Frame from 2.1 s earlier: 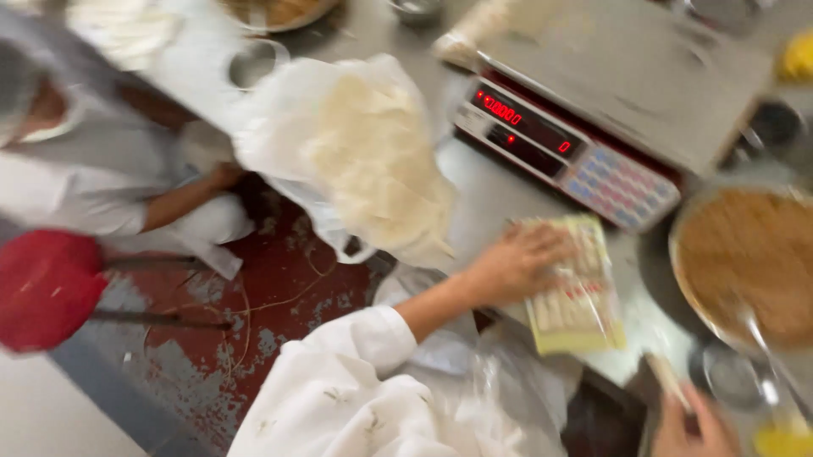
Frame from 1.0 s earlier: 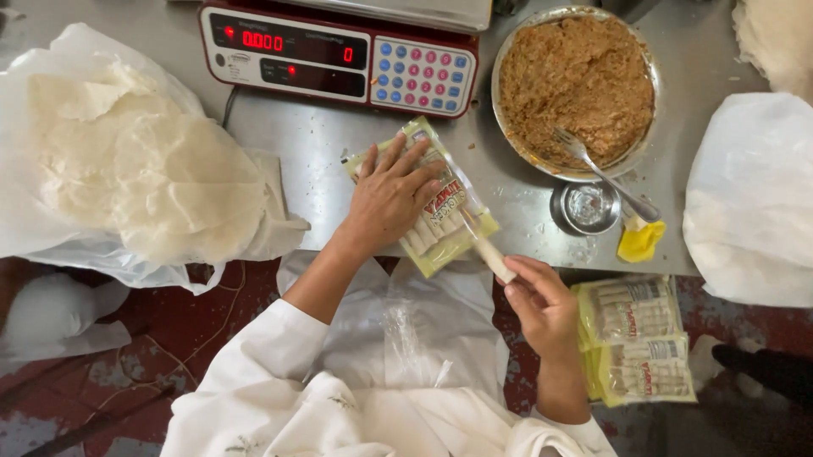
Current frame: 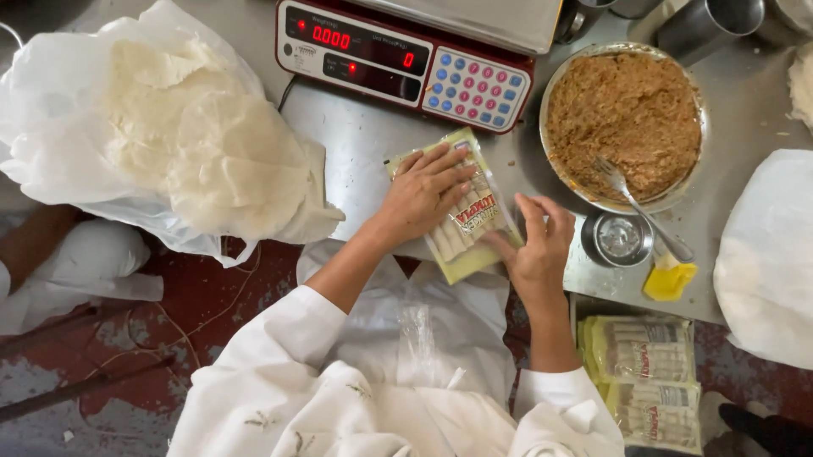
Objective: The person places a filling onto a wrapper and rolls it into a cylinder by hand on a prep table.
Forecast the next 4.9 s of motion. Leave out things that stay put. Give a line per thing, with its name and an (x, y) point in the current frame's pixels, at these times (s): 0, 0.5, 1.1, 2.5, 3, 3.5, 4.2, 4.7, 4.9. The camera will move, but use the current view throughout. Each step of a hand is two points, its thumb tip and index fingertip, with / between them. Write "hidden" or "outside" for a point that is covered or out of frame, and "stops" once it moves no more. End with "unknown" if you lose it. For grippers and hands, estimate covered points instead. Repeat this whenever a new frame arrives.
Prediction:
yellow and clear lumpia packet: (455, 207) (455, 203) (456, 210) (567, 233) outside (463, 19) (688, 417) (657, 388) (657, 388)
left hand: (467, 187)/(476, 171) (467, 183)/(475, 164) (430, 197)/(424, 155) (386, 197)/(384, 183) (381, 194)/(381, 176) (376, 193)/(377, 177) (387, 201)/(388, 187) (379, 193)/(386, 181) (260, 96)/(228, 46)
right hand: (481, 234)/(521, 195) (463, 247)/(492, 190) (486, 260)/(514, 220) (643, 203)/(623, 201) (386, 176)/(376, 164) (512, 33)/(489, 14) (677, 414)/(678, 409) (449, 244)/(431, 262) (437, 223)/(433, 244)

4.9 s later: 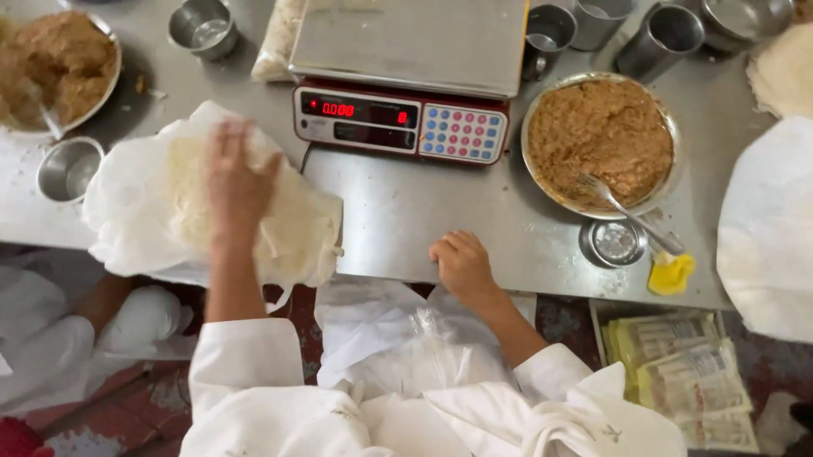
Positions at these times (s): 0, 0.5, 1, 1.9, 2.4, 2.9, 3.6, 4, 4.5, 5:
thin round pale wrapper: hidden hidden (454, 275) (451, 228) (437, 214) (418, 218) (420, 229) (408, 227) (392, 241) (396, 244)
left hand: (278, 158)/(251, 124) (129, 87)/(133, 103) (442, 215)/(446, 212) (426, 240)/(418, 213) (385, 217)/(382, 203) (366, 211)/(413, 207) (386, 256)/(379, 238) (374, 241)/(372, 218) (349, 262)/(348, 250) (360, 278)/(355, 267)
right hand: (440, 242)/(440, 262) (443, 254)/(436, 270) (464, 268)/(467, 243) (454, 225)/(456, 218) (429, 244)/(427, 244) (399, 248)/(397, 246) (387, 270)/(391, 240) (384, 267)/(381, 263) (411, 282)/(411, 284) (396, 285)/(394, 267)

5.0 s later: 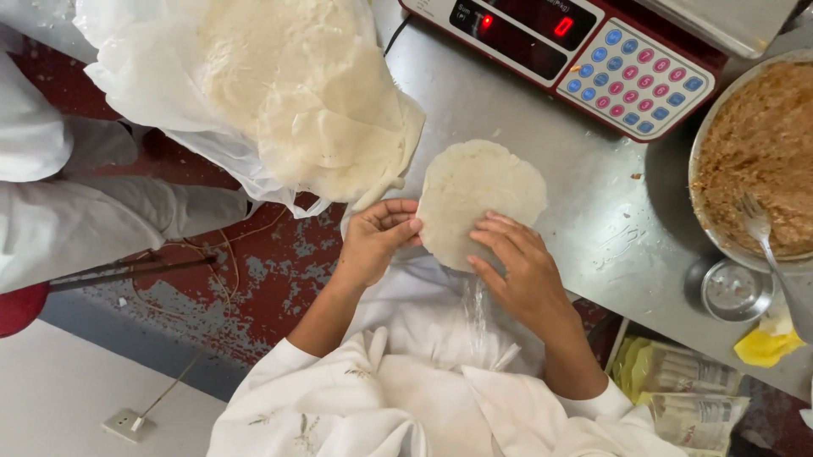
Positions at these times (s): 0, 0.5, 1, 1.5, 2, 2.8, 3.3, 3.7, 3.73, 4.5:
thin round pale wrapper: (480, 202) (487, 196) (485, 189) (479, 187) (480, 185) (480, 187) (484, 191) (488, 196) stops
left hand: (420, 223)/(417, 204) (460, 250)/(445, 218) (434, 220)/(434, 210) (429, 215)/(435, 215) (440, 223)/(428, 209) (434, 214)/(429, 202) (448, 212)/(453, 217) (456, 218)/(458, 219) (456, 217)/(458, 217) (450, 213)/(451, 215)
right hand: (468, 256)/(472, 234) (468, 224)/(469, 211) (449, 218)/(450, 208) (440, 218)/(442, 208) (440, 213)/(436, 208) (451, 210)/(439, 204) (454, 210)/(452, 210) (465, 217)/(457, 217) (464, 216)/(459, 215) (481, 218)/(475, 222)

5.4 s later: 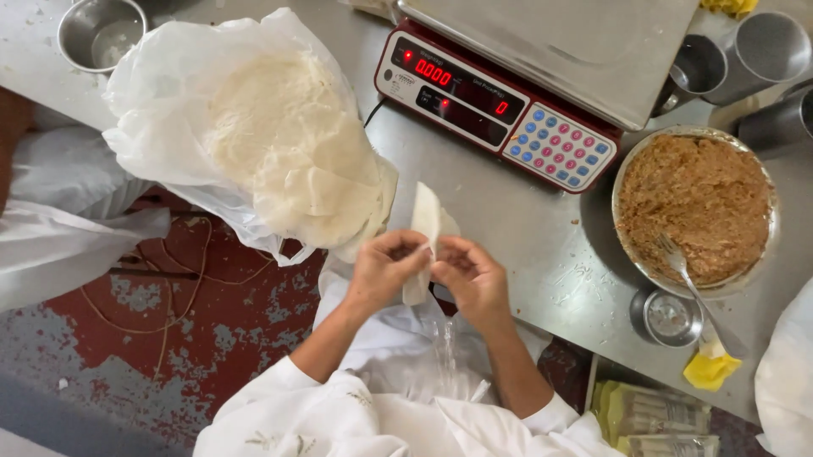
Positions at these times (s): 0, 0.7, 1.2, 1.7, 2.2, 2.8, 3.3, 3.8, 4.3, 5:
thin round pale wrapper: (429, 239) (496, 239) (464, 239) (477, 241) (490, 249) (477, 258) stops
left hand: (431, 251)/(428, 241) (499, 252)/(499, 247) (446, 244)/(452, 235) (457, 238)/(456, 226) (472, 250)/(481, 230) (469, 238)/(468, 235) (479, 244)/(480, 239) (476, 242)/(473, 234) (481, 246)/(484, 243) (469, 240)/(472, 230)
right hand: (431, 263)/(440, 241) (508, 252)/(512, 248) (496, 246)/(486, 235) (479, 255)/(480, 236) (498, 259)/(486, 242) (491, 246)/(501, 243) (490, 242)/(495, 235) (509, 242)/(508, 237) (490, 244)/(485, 245) (503, 244)/(504, 242)

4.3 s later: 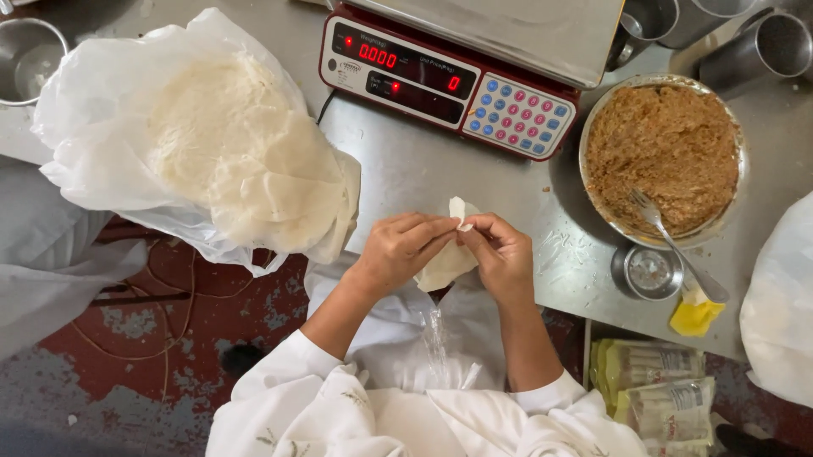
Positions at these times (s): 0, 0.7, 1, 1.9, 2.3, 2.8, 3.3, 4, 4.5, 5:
thin round pale wrapper: (452, 248) (450, 243) (446, 243) (459, 201) (570, 226) (482, 245) (478, 242) (477, 237) (477, 239) (472, 243)
left hand: (452, 229)/(454, 225) (442, 224)/(443, 214) (450, 219)/(449, 207) (462, 185)/(458, 195) (492, 259)/(484, 201) (479, 218)/(470, 204) (467, 207)/(473, 196) (477, 230)/(480, 222) (479, 222)/(472, 207) (451, 209)/(455, 200)
right hand: (462, 225)/(458, 226) (474, 223)/(475, 222) (465, 222)/(463, 215) (434, 313)/(461, 285) (548, 248)/(570, 227) (500, 234)/(502, 227) (507, 226)/(515, 221) (479, 222)/(497, 213) (526, 214)/(523, 213) (507, 211)/(513, 211)

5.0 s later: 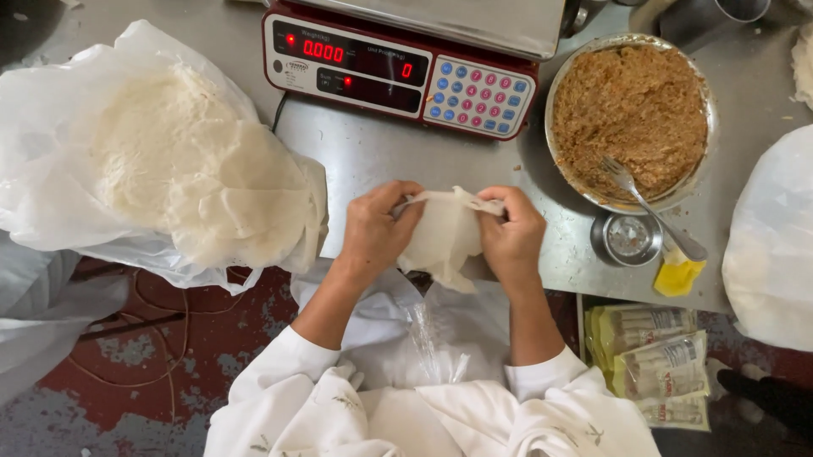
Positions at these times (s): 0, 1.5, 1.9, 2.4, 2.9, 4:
thin round pale wrapper: (443, 234) (448, 226) (446, 233) (454, 246) (447, 233) (447, 232)
left hand: (418, 202)/(421, 192) (427, 205)/(431, 201) (438, 207)/(442, 200) (444, 229)/(442, 208) (436, 215)/(432, 208) (435, 219)/(433, 208)
right hand: (476, 197)/(480, 196) (466, 205)/(459, 203) (459, 209)/(452, 202) (442, 232)/(454, 225) (459, 218)/(461, 223) (449, 225)/(449, 217)

